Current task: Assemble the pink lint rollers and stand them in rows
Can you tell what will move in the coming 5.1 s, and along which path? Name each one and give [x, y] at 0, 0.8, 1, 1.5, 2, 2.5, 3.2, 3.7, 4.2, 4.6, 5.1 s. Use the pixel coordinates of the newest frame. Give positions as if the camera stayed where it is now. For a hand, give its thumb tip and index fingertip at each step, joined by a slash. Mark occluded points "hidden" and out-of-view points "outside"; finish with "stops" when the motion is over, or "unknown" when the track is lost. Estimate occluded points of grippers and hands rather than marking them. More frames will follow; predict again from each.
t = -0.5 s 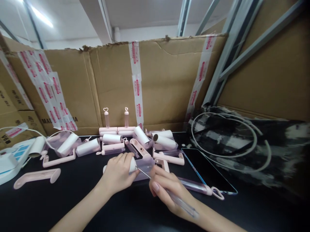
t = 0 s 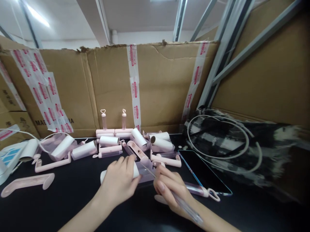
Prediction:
white lint roll: [120, 174] [115, 168] [116, 150] [126, 163] [136, 158] [138, 171] [134, 173] [86, 168] [77, 162] stops
clear-handled screwdriver: [177, 198] [180, 187] [184, 185] [173, 192] [186, 178] [166, 183] [176, 171] [196, 197] [156, 184] [185, 156] [193, 190]
translucent purple roller cover: [145, 175] [145, 175] [145, 175] [145, 175] [145, 175] [142, 179] [136, 182] [89, 175] [82, 168] stops
pink roller frame: [162, 197] [162, 197] [162, 197] [162, 197] [162, 197] [162, 197] [162, 197] [162, 197] [134, 159] [141, 158] [213, 179]
translucent roller handle with pink loop: [195, 189] [195, 189] [195, 189] [195, 189] [195, 189] [195, 189] [195, 189] [182, 193] [126, 199] [113, 173] [102, 191]
round pink end cap: [137, 169] [142, 173] [142, 173] [142, 173] [142, 173] hidden hidden hidden hidden hidden hidden
round pink end cap: hidden hidden [128, 157] [141, 166] [163, 190] [163, 190] hidden hidden hidden hidden hidden
left hand: [138, 174]/[137, 160] [132, 166]/[130, 148] [118, 146]/[110, 138] [116, 156]/[114, 153] [125, 155]/[127, 152] [132, 179]/[133, 163] [132, 175]/[132, 163] [80, 174]/[87, 160] [143, 174]/[140, 153] [131, 168]/[135, 157] [130, 173]/[122, 179]
right hand: [157, 181]/[158, 193] [160, 170]/[163, 184] [167, 168]/[166, 184] [157, 177]/[159, 194] [170, 166]/[164, 171] [160, 193]/[163, 188] [159, 167]/[165, 170] [183, 193]/[174, 186] [138, 173]/[136, 165] [162, 150]/[161, 141] [174, 162]/[175, 163]

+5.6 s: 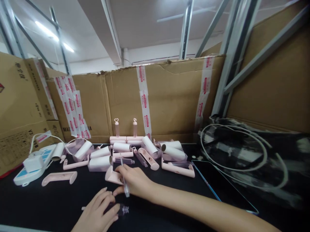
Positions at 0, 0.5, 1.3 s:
clear-handled screwdriver: [124, 180] [141, 118] [142, 160]
pink roller frame: [116, 177] [97, 174] [95, 163]
translucent roller handle with pink loop: [109, 209] [101, 185] [101, 169]
assembled pink lint roller: [135, 137] [134, 136] [135, 180]
left hand: [113, 208]/[120, 202] [106, 184]/[111, 169] [105, 170]/[107, 157]
right hand: [115, 195]/[118, 173] [129, 125]/[133, 122] [131, 157]/[136, 152]

